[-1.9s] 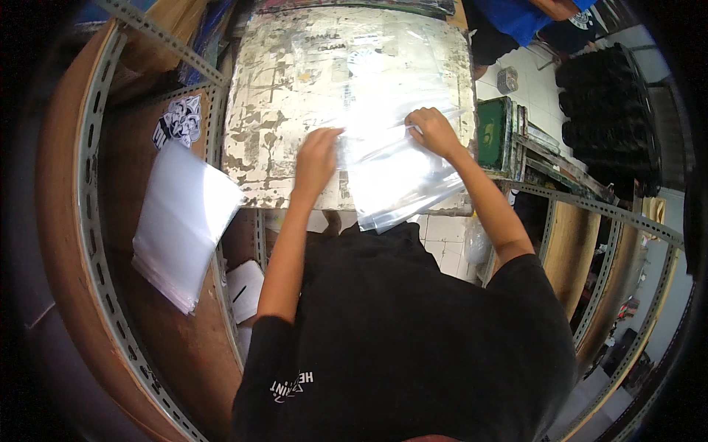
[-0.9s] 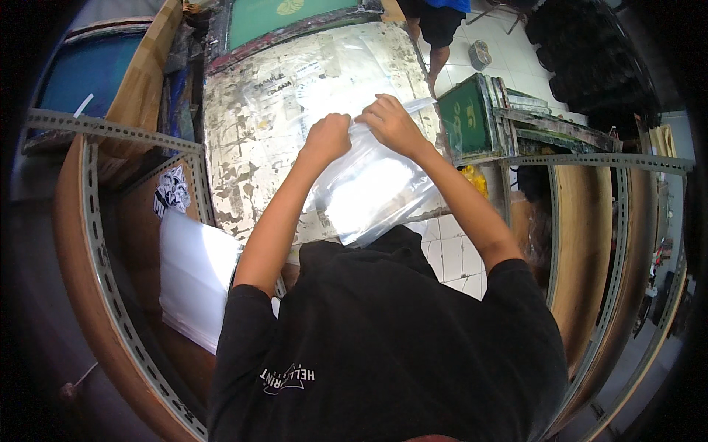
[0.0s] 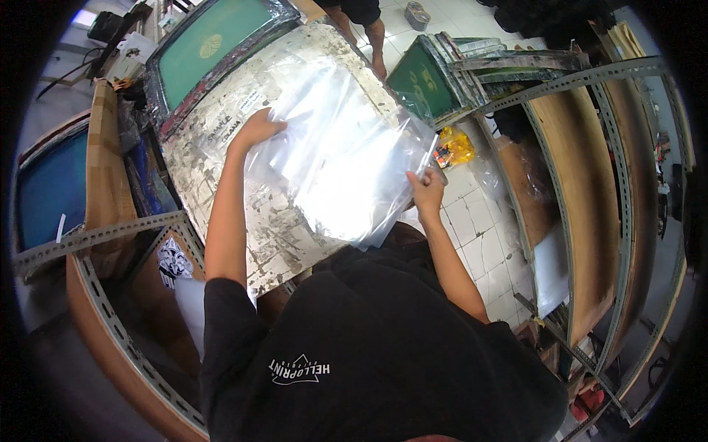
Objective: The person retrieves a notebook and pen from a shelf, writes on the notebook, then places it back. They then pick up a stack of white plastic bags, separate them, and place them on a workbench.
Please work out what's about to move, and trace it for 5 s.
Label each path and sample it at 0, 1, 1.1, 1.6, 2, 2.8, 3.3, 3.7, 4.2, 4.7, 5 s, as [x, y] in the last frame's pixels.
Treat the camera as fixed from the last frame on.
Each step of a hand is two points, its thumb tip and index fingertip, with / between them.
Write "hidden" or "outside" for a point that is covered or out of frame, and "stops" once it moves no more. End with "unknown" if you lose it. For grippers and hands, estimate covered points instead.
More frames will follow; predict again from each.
thin bunch of clear plastic bags: [343, 160] [329, 204] [323, 202] [318, 219] [316, 217] [315, 209] [296, 218] [226, 314] [236, 299] hidden hidden
left hand: [284, 126]/[279, 118] [281, 253]/[280, 251] [280, 252]/[281, 250] [270, 258]/[273, 252] [267, 248]/[273, 239] [279, 238]/[277, 238] [256, 251]/[249, 251] [220, 361]/[220, 362] [229, 366]/[228, 369] [319, 307]/[316, 300] [392, 250]/[387, 245]
right hand: [405, 175]/[418, 170] [358, 124]/[349, 122] [354, 123]/[348, 123] [283, 250]/[282, 252] [292, 240]/[278, 235] [322, 211]/[321, 200] [309, 256]/[304, 246] [377, 254]/[375, 247] [385, 267]/[385, 258] [414, 275]/[412, 273] [433, 304]/[433, 301]

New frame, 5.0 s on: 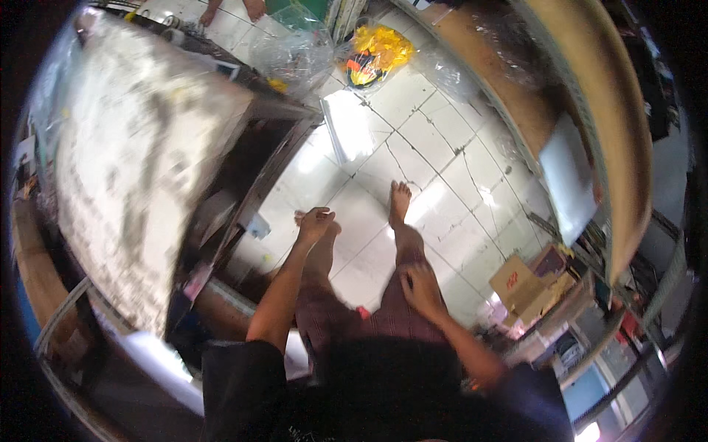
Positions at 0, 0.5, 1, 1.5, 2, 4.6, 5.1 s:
small bunch of clear plastic bags: [348, 124] [351, 123] [396, 243] outside [163, 431] hidden hidden
left hand: [331, 211]/[325, 206] [337, 138]/[334, 139] [343, 264]/[348, 244] [289, 298]/[287, 274] [182, 322]/[162, 304] unknown
right hand: [403, 277]/[403, 272] [411, 229]/[415, 226] [439, 222]/[410, 223] [405, 291]/[356, 268] [163, 334]/[157, 296] unknown

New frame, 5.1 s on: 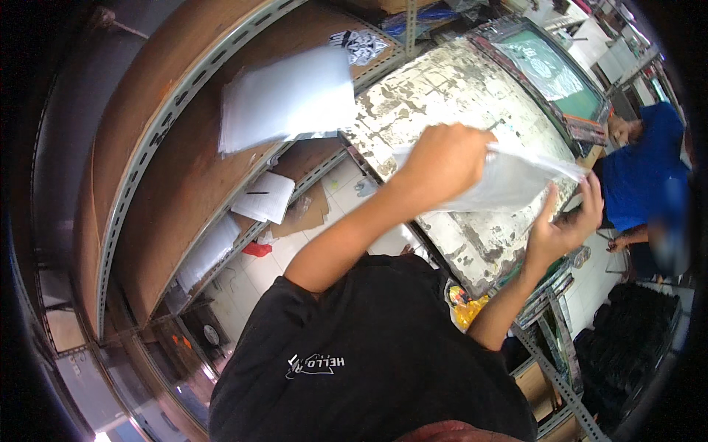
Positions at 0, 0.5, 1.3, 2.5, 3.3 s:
small bunch of clear plastic bags: [498, 179] [329, 105] hidden hidden hidden
thick stack of white plastic bags: [288, 99] [288, 99] [310, 114] [298, 127] [437, 166]
left hand: [478, 153]/[482, 143] [277, 83]/[282, 89] [232, 136]/[231, 140] [238, 142]/[230, 139] [385, 136]/[381, 121]
right hand: [559, 188]/[577, 181] [395, 124]/[394, 123] [331, 96]/[374, 88] [329, 120]/[339, 122] [481, 214]/[509, 221]

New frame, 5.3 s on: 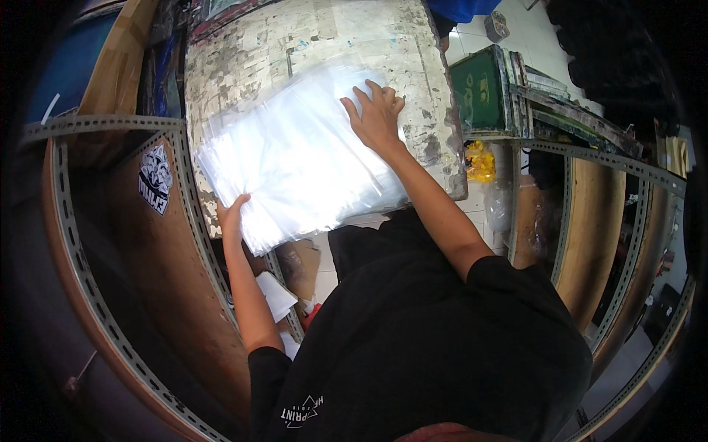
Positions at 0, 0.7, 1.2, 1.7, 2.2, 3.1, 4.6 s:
thick stack of white plastic bags: [301, 158] [309, 156] [303, 160] [304, 161] [304, 158] [305, 161] [285, 101]
left hand: [247, 195]/[231, 189] [247, 193]/[233, 186] [252, 194]/[246, 189] [259, 200]/[250, 194] [258, 200]/[248, 194] [261, 199]/[252, 194] [259, 178]/[234, 174]
right hand: [343, 104]/[357, 92] [393, 95]/[414, 81] [375, 133]/[404, 116] [362, 142]/[381, 81] [330, 173]/[321, 166] [357, 121]/[376, 114] [372, 104]/[380, 94]

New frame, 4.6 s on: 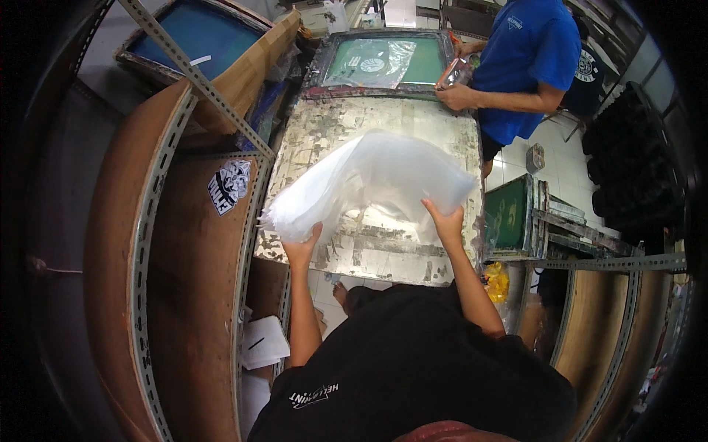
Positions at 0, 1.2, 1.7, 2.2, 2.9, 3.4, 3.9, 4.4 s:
thick stack of white plastic bags: [365, 177] [367, 224] stops
right hand: [425, 199]/[432, 194] [419, 208]/[426, 207] [419, 209]/[425, 210] [415, 209]/[424, 214] [417, 208]/[427, 215] stops

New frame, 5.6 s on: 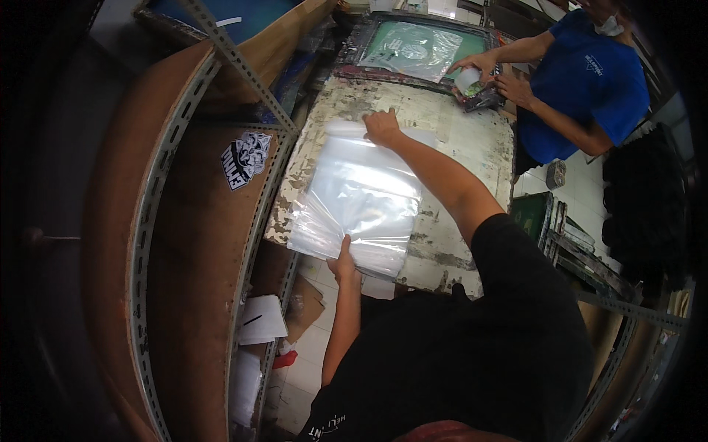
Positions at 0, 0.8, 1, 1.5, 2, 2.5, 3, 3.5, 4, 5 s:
right hand: [368, 135]/[370, 123] [466, 257]/[472, 245] stops

